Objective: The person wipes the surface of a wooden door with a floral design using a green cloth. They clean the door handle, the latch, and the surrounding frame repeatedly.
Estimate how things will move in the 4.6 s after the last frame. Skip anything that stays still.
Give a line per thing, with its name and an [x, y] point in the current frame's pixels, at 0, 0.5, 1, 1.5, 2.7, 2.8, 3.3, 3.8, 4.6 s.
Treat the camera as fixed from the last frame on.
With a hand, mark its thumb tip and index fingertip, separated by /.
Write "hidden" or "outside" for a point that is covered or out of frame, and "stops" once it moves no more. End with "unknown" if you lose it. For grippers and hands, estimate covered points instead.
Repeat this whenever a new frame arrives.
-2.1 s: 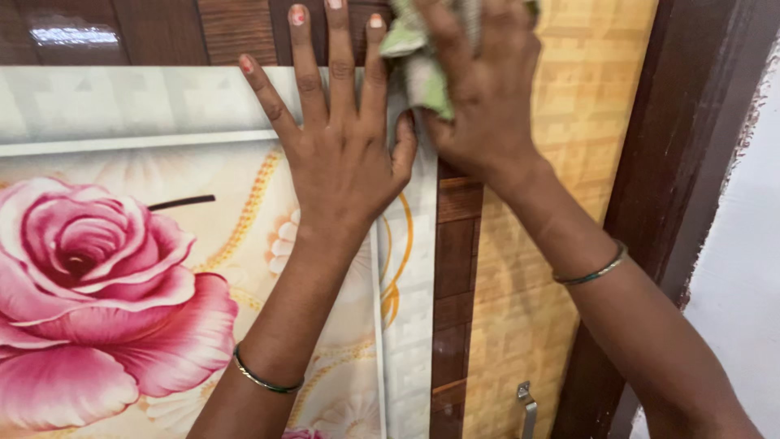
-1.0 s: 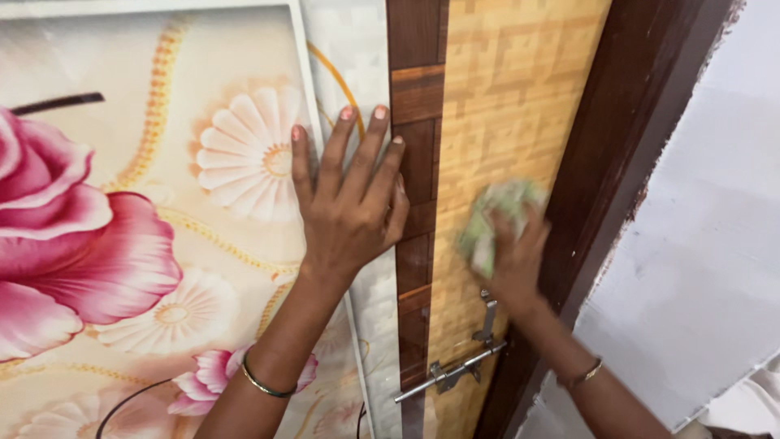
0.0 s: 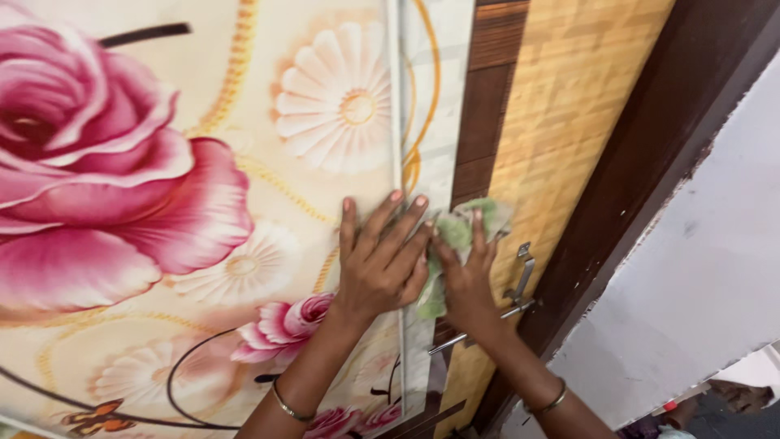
green cloth: [461, 241] [394, 169] [315, 220] [320, 235] [480, 204] [514, 176] [555, 235] [556, 284] [537, 303]
left hand: [420, 248]/[425, 225] [330, 320]/[284, 266] [327, 326]/[269, 271] [323, 322]/[274, 268] [489, 292]/[484, 255] [513, 267]/[496, 220] [539, 309]/[535, 250] [527, 320]/[538, 287] [521, 330]/[524, 301]
right hand: [439, 277]/[433, 231] [345, 233]/[351, 138] [286, 281]/[262, 206] [277, 295]/[276, 217] [471, 276]/[450, 215] [489, 234]/[483, 176] [530, 272]/[550, 220] [548, 306]/[571, 252] [545, 316]/[541, 277]

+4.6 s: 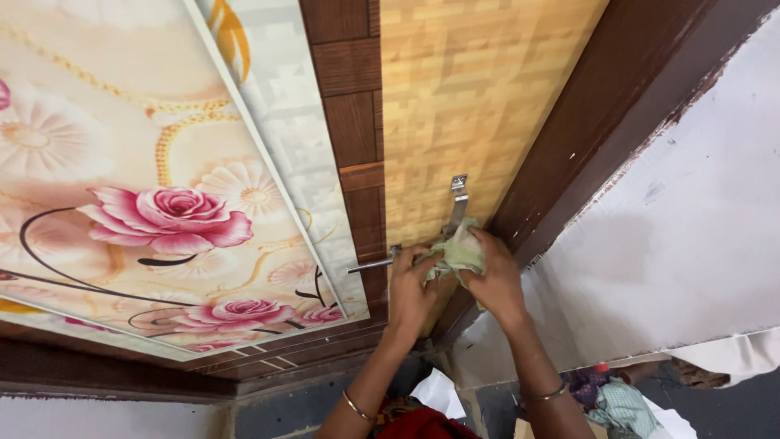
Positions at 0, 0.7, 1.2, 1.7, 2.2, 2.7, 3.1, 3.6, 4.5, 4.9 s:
green cloth: [458, 254] [458, 257] [404, 233] [403, 254] [422, 260] [513, 246] [581, 174] [512, 272] [467, 234] [453, 247]
left hand: [432, 279]/[441, 249] [444, 291]/[441, 275] [370, 265]/[370, 244] [371, 289]/[374, 265] [387, 284]/[391, 259] [463, 250]/[466, 226] [555, 186]/[545, 129] [496, 278]/[495, 251] [456, 247]/[433, 207] [441, 264]/[440, 225]
right hand: [464, 269]/[472, 226] [462, 278]/[472, 237] [415, 259]/[418, 226] [398, 285]/[384, 249] [447, 275]/[458, 246] [543, 245]/[544, 227] [550, 184]/[596, 140] [479, 288]/[502, 257] [459, 248]/[497, 211] [452, 253]/[459, 221]

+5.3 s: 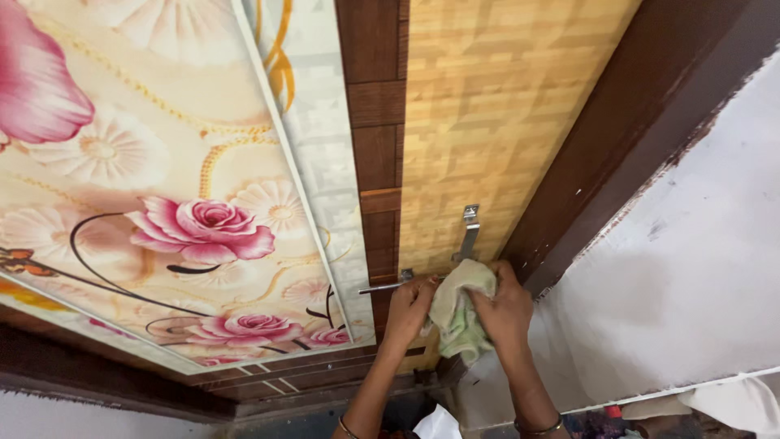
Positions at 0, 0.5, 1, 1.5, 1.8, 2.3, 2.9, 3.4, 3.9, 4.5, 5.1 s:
green cloth: [461, 310] [478, 319] [439, 323] [439, 313] [472, 224] [408, 253] [398, 219] [396, 214] [475, 139] [480, 253] [428, 290]
left hand: [433, 280]/[421, 303] [476, 330]/[458, 300] [443, 295]/[432, 307] [397, 271]/[395, 270] [374, 267]/[348, 243] [379, 287]/[343, 245] [359, 269]/[337, 242] [357, 268]/[338, 243] [358, 264]/[348, 246] [360, 264]/[354, 249] [364, 297]/[365, 281]
right hand: [469, 288]/[486, 270] [485, 297]/[482, 285] [445, 351]/[468, 285] [450, 320]/[466, 311] [473, 233]/[496, 219] [382, 279]/[382, 259] [362, 232]/[367, 219] [372, 238]/[370, 227] [437, 151]/[462, 126] [475, 275]/[487, 242] [420, 306]/[433, 280]

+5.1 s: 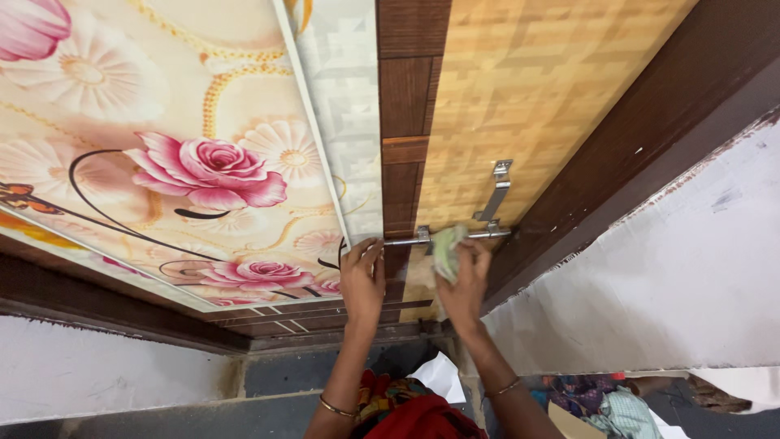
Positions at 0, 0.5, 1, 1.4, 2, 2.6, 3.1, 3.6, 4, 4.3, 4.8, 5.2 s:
green cloth: [447, 252] [412, 266] [440, 254] [453, 276] [473, 242] [498, 273] [449, 221] [478, 246] [432, 266] [415, 225] [269, 192] [19, 164]
metal sliding door latch with hasp: [422, 239] [422, 239] [422, 239] [422, 239] [451, 244] [464, 238] [368, 216] stops
left hand: [378, 257]/[380, 241] [381, 262]/[381, 244] [416, 273]/[415, 255] [439, 279]/[427, 253] [433, 284]/[431, 261] [445, 257]/[436, 220] [430, 263]/[429, 221] [430, 274]/[434, 225] [422, 277]/[417, 241] [400, 274]/[384, 235] [222, 231]/[218, 225] outside
right hand: [437, 269]/[453, 243] [418, 287]/[415, 261] [440, 270]/[448, 252] [465, 294]/[470, 275] [481, 272]/[476, 241] [502, 292]/[506, 272] [449, 248]/[455, 223] [479, 271]/[486, 243] [429, 277]/[443, 259] [411, 238]/[449, 217] [257, 184]/[286, 148] outside

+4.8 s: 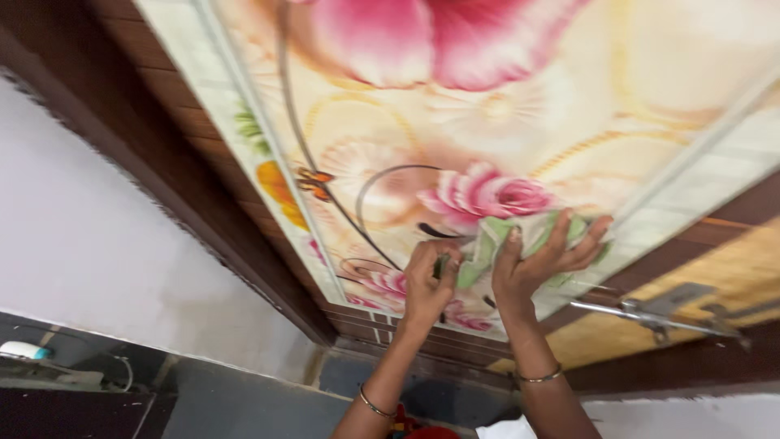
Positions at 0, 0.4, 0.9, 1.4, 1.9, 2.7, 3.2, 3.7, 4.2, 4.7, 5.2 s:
green cloth: [526, 244] [351, 158] [293, 188] [382, 258] [287, 154] [301, 244] [157, 175] [265, 267] [245, 202] [297, 252] [330, 229]
left hand: [453, 260]/[455, 254] [275, 169]/[280, 163] [259, 219]/[255, 208] [327, 268]/[335, 259] [225, 177]/[219, 146] [290, 274]/[287, 264] [189, 214]/[142, 198] [279, 287]/[270, 273] [247, 232]/[232, 216] [303, 278]/[299, 263] [323, 254]/[311, 233]
right hand: [519, 232]/[570, 211] [321, 159]/[348, 120] [247, 197]/[242, 166] [380, 266]/[404, 234] [269, 169]/[333, 129] [293, 250]/[269, 230] [155, 193]/[145, 164] [275, 268]/[266, 247] [265, 215]/[247, 212] [311, 275]/[291, 260] [350, 243]/[338, 232]

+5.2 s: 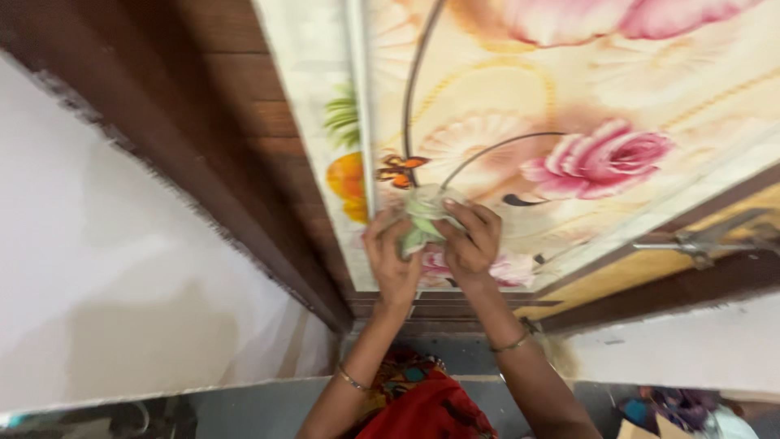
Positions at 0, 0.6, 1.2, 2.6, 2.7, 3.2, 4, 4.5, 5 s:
green cloth: [425, 219] [537, 232] [610, 247] [516, 262] [555, 258] [715, 215] [673, 285] [647, 288] [728, 324]
left hand: [416, 245]/[406, 225] [519, 252]/[527, 233] [590, 258]/[603, 243] [502, 266]/[504, 258] [542, 266]/[545, 256] [692, 250]/[696, 228] [647, 282]/[658, 251] [630, 280]/[637, 271] [659, 318]/[671, 278]
right hand: [448, 231]/[438, 221] [546, 247]/[545, 238] [606, 259]/[606, 251] [492, 296]/[514, 264] [519, 291]/[558, 261] [662, 240]/[726, 217] [674, 322]/[691, 273] [650, 323]/[663, 277] [729, 336]/[751, 300]

